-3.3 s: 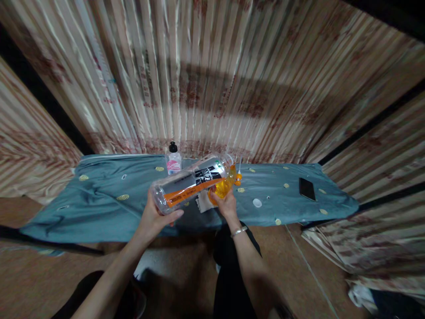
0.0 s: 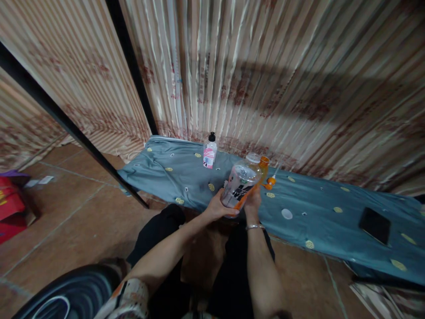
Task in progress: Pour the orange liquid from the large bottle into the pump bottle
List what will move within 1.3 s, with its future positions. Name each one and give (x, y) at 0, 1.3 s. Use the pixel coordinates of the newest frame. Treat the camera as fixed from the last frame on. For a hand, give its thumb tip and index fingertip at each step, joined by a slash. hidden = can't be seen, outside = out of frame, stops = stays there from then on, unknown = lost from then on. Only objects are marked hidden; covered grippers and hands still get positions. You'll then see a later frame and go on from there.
large clear plastic bottle: (240, 184) (189, 169)
left hand: (237, 199)/(233, 192) (195, 189)/(178, 175)
right hand: (242, 185)/(246, 182) (245, 190)/(255, 185)

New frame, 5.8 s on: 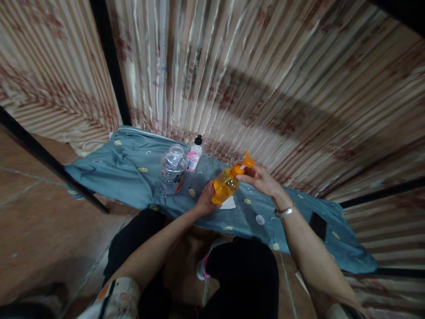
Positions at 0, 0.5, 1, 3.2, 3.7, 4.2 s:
right hand: (233, 178)/(232, 171) (232, 179)/(232, 172) (233, 179)/(235, 175) (229, 170)/(237, 170) stops

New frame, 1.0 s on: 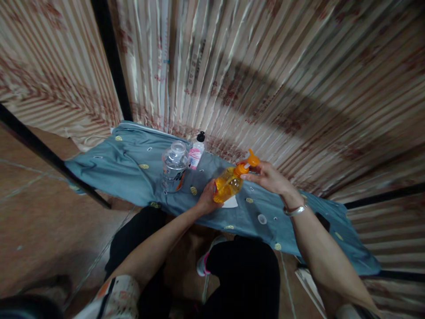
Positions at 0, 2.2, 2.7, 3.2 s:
right hand: (237, 178)/(239, 173) (232, 169)/(240, 168) stops

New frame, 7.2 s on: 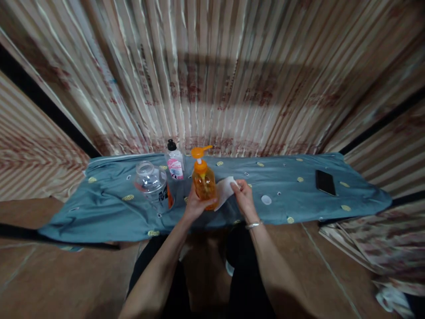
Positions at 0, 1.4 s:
orange pump head: (199, 156) (224, 156)
white tissue: (224, 191) (229, 177)
right hand: (230, 179)/(233, 185) (222, 186)/(225, 171)

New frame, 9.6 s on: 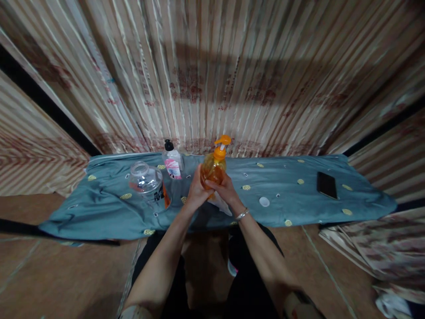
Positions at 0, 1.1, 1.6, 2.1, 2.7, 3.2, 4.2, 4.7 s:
orange pump bottle: (213, 171) (238, 162) (248, 158) (248, 160) stops
orange pump head: (222, 144) (247, 135) (263, 132) (263, 134) (268, 137) stops
white tissue: (220, 204) (220, 204) (221, 196) (221, 198) (221, 199) (222, 199) (215, 202) (213, 199)
right hand: (203, 181)/(208, 169) (226, 166)/(242, 157) (238, 161)/(257, 155) (237, 168)/(261, 157) (238, 169)/(267, 160) (242, 173)/(268, 167) (214, 190)/(220, 194) (218, 196)/(219, 186)

